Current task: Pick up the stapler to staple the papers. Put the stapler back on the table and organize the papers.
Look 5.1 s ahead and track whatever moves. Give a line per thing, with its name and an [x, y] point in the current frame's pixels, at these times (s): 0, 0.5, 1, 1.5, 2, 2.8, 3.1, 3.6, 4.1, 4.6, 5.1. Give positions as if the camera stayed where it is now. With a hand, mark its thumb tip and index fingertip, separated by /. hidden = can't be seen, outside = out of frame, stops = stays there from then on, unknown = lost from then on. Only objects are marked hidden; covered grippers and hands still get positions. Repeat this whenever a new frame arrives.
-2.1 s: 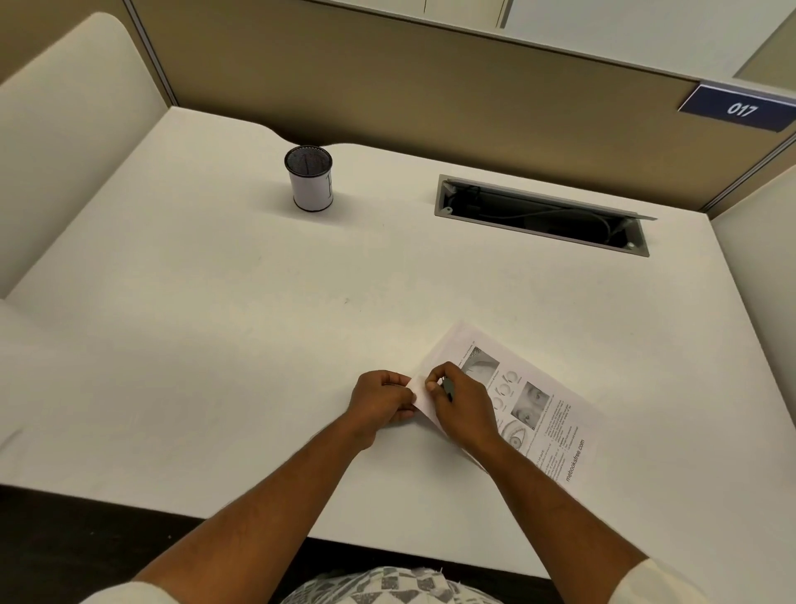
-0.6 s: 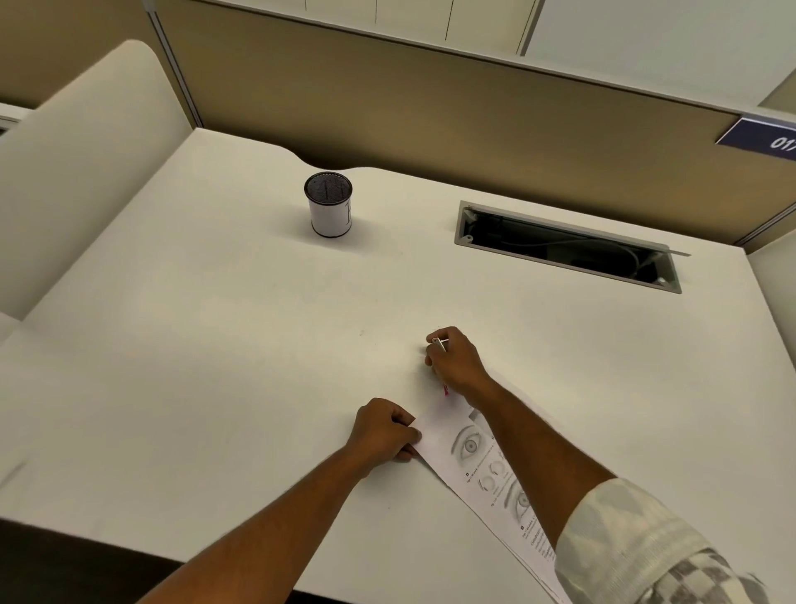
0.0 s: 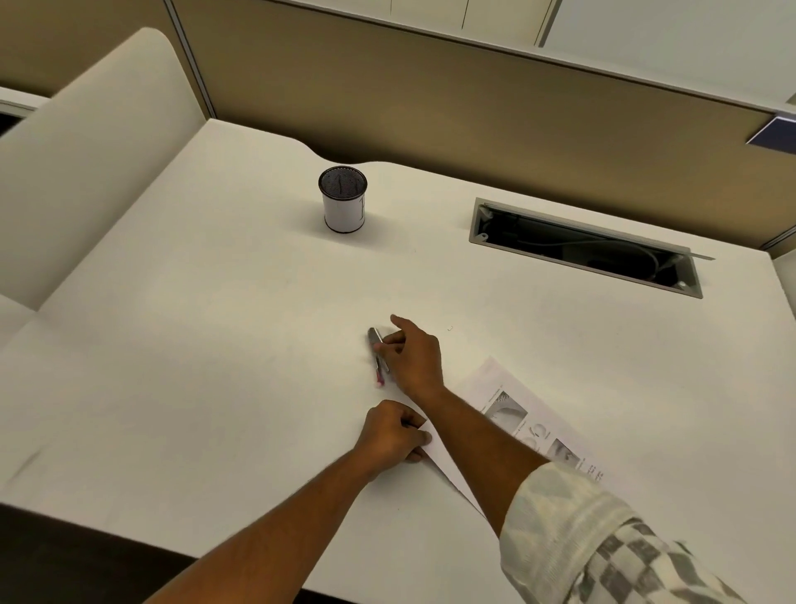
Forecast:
stack of printed papers with eye diagrams: [522, 442] [492, 502] [491, 474] [498, 469] stops
small silver and pink stapler: [379, 354] [346, 329] stops
left hand: [426, 437]/[420, 425] [417, 413]/[422, 405] [425, 394]/[432, 378] [389, 413]/[392, 370] [390, 412]/[392, 366] [390, 412]/[392, 366] [390, 412]/[392, 366] [390, 412]/[392, 366] [390, 412]/[392, 366] [397, 394]/[390, 348] [392, 389]/[388, 340]
right hand: [377, 347]/[391, 320] [487, 380]/[488, 371] [496, 412]/[498, 382] [463, 346]/[462, 337] [453, 322]/[453, 329] [480, 356]/[464, 349] [483, 338]/[469, 332] [466, 339]/[463, 342] [488, 359]/[474, 358] [440, 322]/[442, 336] [380, 244]/[376, 258]

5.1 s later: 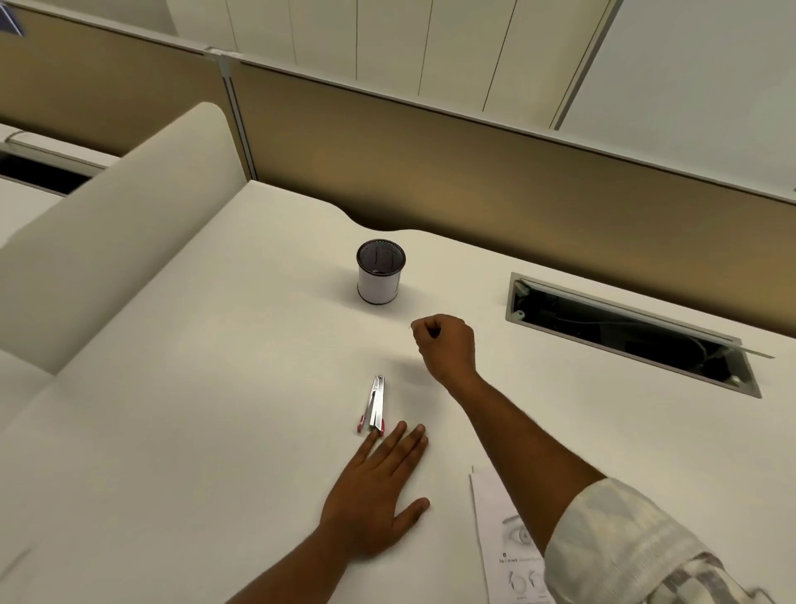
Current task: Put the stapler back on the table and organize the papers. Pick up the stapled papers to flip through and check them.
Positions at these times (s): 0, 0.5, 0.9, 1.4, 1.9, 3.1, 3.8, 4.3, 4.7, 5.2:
stack of printed papers with eye diagrams: [529, 573] [529, 573] [529, 573] [529, 573] [529, 573] [510, 560] [509, 497] [535, 429] [524, 434] [478, 439]
left hand: [426, 496]/[424, 435] [427, 502]/[424, 440] [425, 502]/[422, 441] [425, 495]/[422, 435] [422, 496]/[420, 442] [480, 543]/[475, 487] [502, 475]/[510, 474] [569, 485]/[575, 455] [547, 481]/[546, 460] [532, 461]/[544, 448]
right hand: [419, 328]/[414, 342] [390, 253]/[387, 266] [395, 265]/[392, 278] [407, 302]/[404, 297] [480, 463]/[477, 453] [553, 541]/[600, 485] [630, 521]/[629, 509] [691, 524]/[742, 493] [664, 525]/[685, 498] [672, 512]/[729, 470]

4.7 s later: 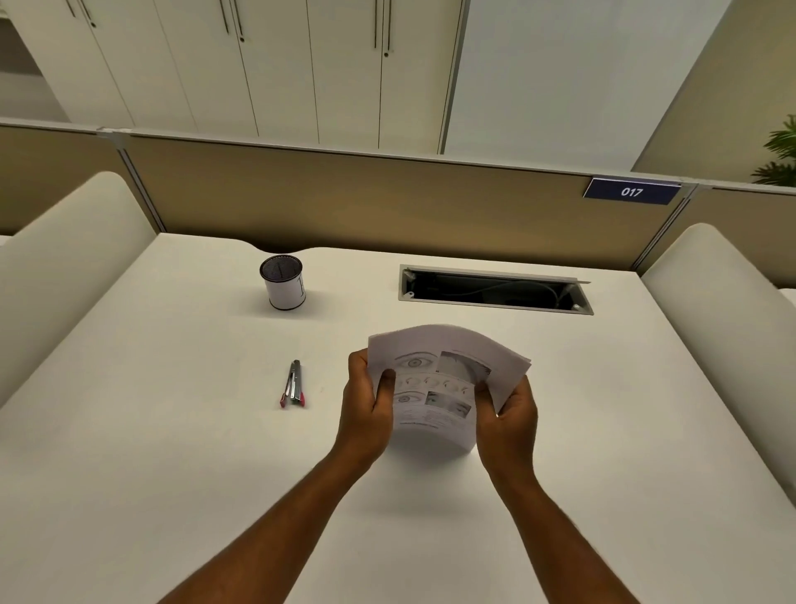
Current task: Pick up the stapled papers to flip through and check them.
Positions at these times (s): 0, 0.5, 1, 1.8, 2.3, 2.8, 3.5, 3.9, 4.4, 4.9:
stack of printed papers with eye diagrams: [434, 389] [399, 404] [427, 398] [426, 409] [432, 381] stops
left hand: [390, 368]/[386, 353] [391, 368]/[394, 354] [360, 381]/[337, 357] [361, 401]/[353, 389] [377, 415]/[369, 398] [395, 334]/[400, 331] [390, 350]/[393, 349] [392, 355]/[393, 357] [397, 336]/[399, 305] [393, 331]/[397, 327]
right hand: [479, 382]/[490, 362] [477, 369]/[502, 332] [502, 395]/[504, 384] [486, 416]/[500, 410] [484, 385]/[494, 371] [490, 363]/[495, 352] [485, 378]/[494, 362] stops

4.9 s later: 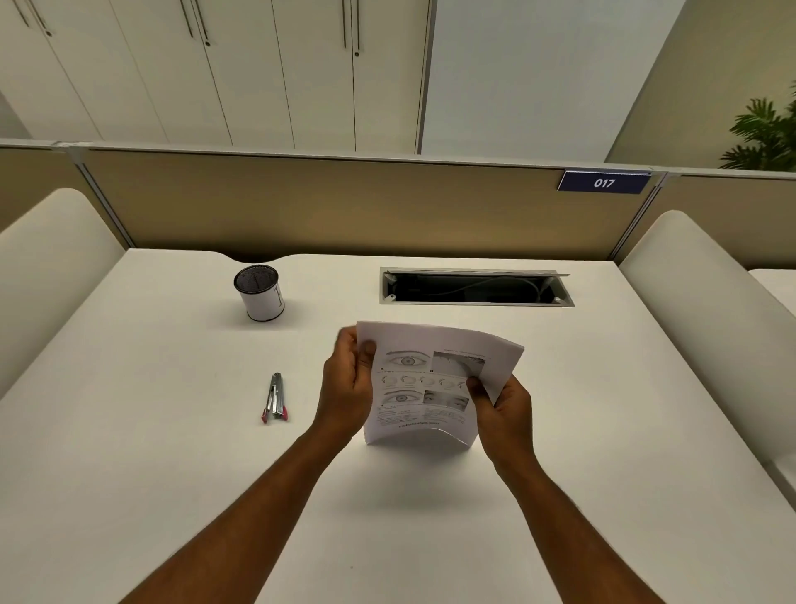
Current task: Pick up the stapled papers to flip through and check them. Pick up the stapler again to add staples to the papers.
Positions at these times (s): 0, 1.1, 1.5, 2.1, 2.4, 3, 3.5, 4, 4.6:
stack of printed papers with eye diagrams: [425, 384] [426, 384] [425, 413] [417, 456] [413, 466] [394, 489] [347, 516] [321, 519] [326, 513]
small silver and pink stapler: [275, 399] [275, 399] [275, 399] [275, 399] [275, 399] [275, 399] [275, 399] [273, 398] [332, 393]
left hand: [370, 340]/[375, 336] [374, 357]/[378, 357] [363, 350]/[371, 358] [361, 396]/[371, 399] [354, 406]/[365, 411] [339, 433]/[348, 436] [293, 457]/[297, 461] [270, 457]/[272, 461] [276, 451]/[284, 459]
right hand: [474, 381]/[474, 367] [467, 384]/[470, 370] [464, 383]/[467, 375] [460, 418]/[457, 417] [455, 425]/[454, 422] [442, 426]/[458, 406] [332, 424]/[326, 412] [292, 410]/[257, 402] [330, 399]/[328, 391]

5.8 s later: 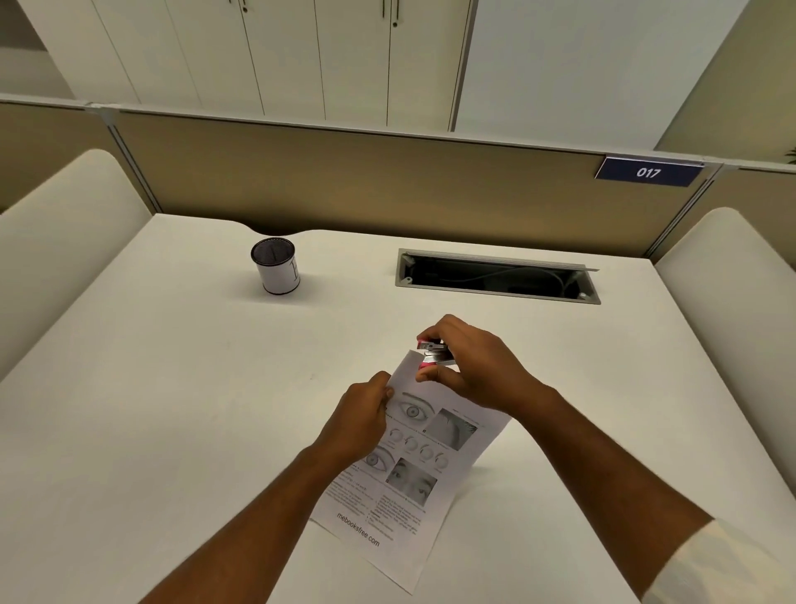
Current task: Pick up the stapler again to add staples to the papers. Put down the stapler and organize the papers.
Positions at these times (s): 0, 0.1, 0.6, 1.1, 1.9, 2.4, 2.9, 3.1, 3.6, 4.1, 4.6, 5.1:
stack of printed papers with eye diagrams: [405, 461] [408, 459] [404, 458] [391, 468] [389, 477] [403, 487] [376, 492] [361, 482] [354, 483] [351, 485] [356, 482] [415, 424]
small silver and pink stapler: [435, 354] [435, 356] [427, 358] [424, 366] [420, 368] [424, 363] [382, 367] [374, 359] [309, 346] [289, 351] stops
left hand: [394, 390]/[392, 395] [394, 388]/[392, 396] [394, 389]/[393, 394] [385, 397]/[383, 396] [383, 399]/[381, 402] [378, 401]/[380, 413] [333, 424]/[341, 430] [317, 419]/[325, 425] [313, 420]/[322, 426] [313, 420]/[321, 425] [315, 419]/[326, 421] [367, 376]/[370, 380]
right hand: [416, 372]/[420, 337] [415, 373]/[417, 339] [408, 371]/[407, 349] [402, 377]/[403, 356] [400, 381]/[401, 356] [400, 378]/[408, 352] [388, 379]/[383, 377] [375, 369]/[370, 364] [306, 352]/[315, 338] [282, 363]/[299, 345] [393, 373]/[406, 366] [448, 400]/[454, 393]

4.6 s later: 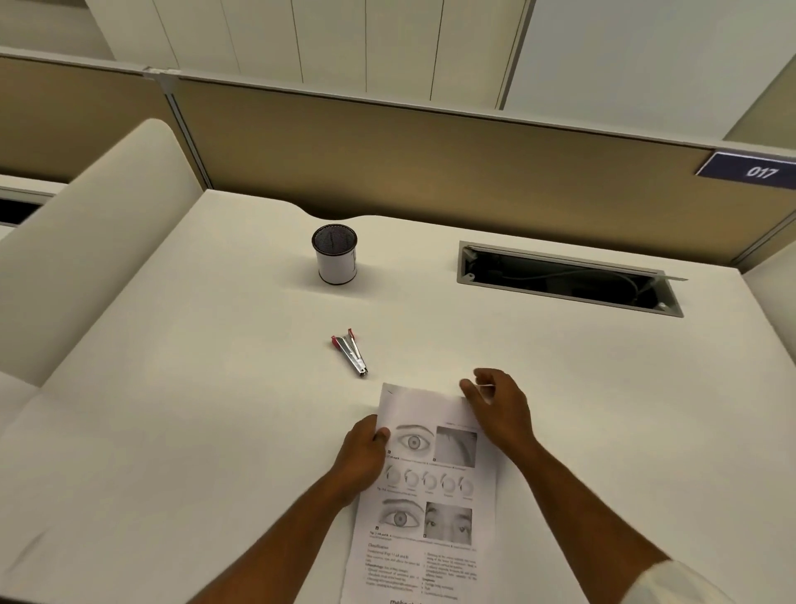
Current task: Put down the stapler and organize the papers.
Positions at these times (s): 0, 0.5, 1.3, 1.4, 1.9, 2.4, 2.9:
stack of printed papers with eye diagrams: [425, 497] [500, 447] [557, 409] [569, 416] [653, 409] [673, 383] [670, 380]
left hand: [383, 426]/[391, 427] [452, 391]/[453, 395] [493, 373]/[498, 376] [509, 378]/[512, 379] [583, 385]/[594, 392] [628, 362]/[625, 359] [621, 353]/[615, 353]
right hand: [464, 382]/[476, 374] [538, 424]/[540, 414] [610, 412]/[616, 402] [626, 418]/[629, 407] [713, 409]/[708, 398] [721, 382]/[724, 373] [720, 378]/[722, 374]

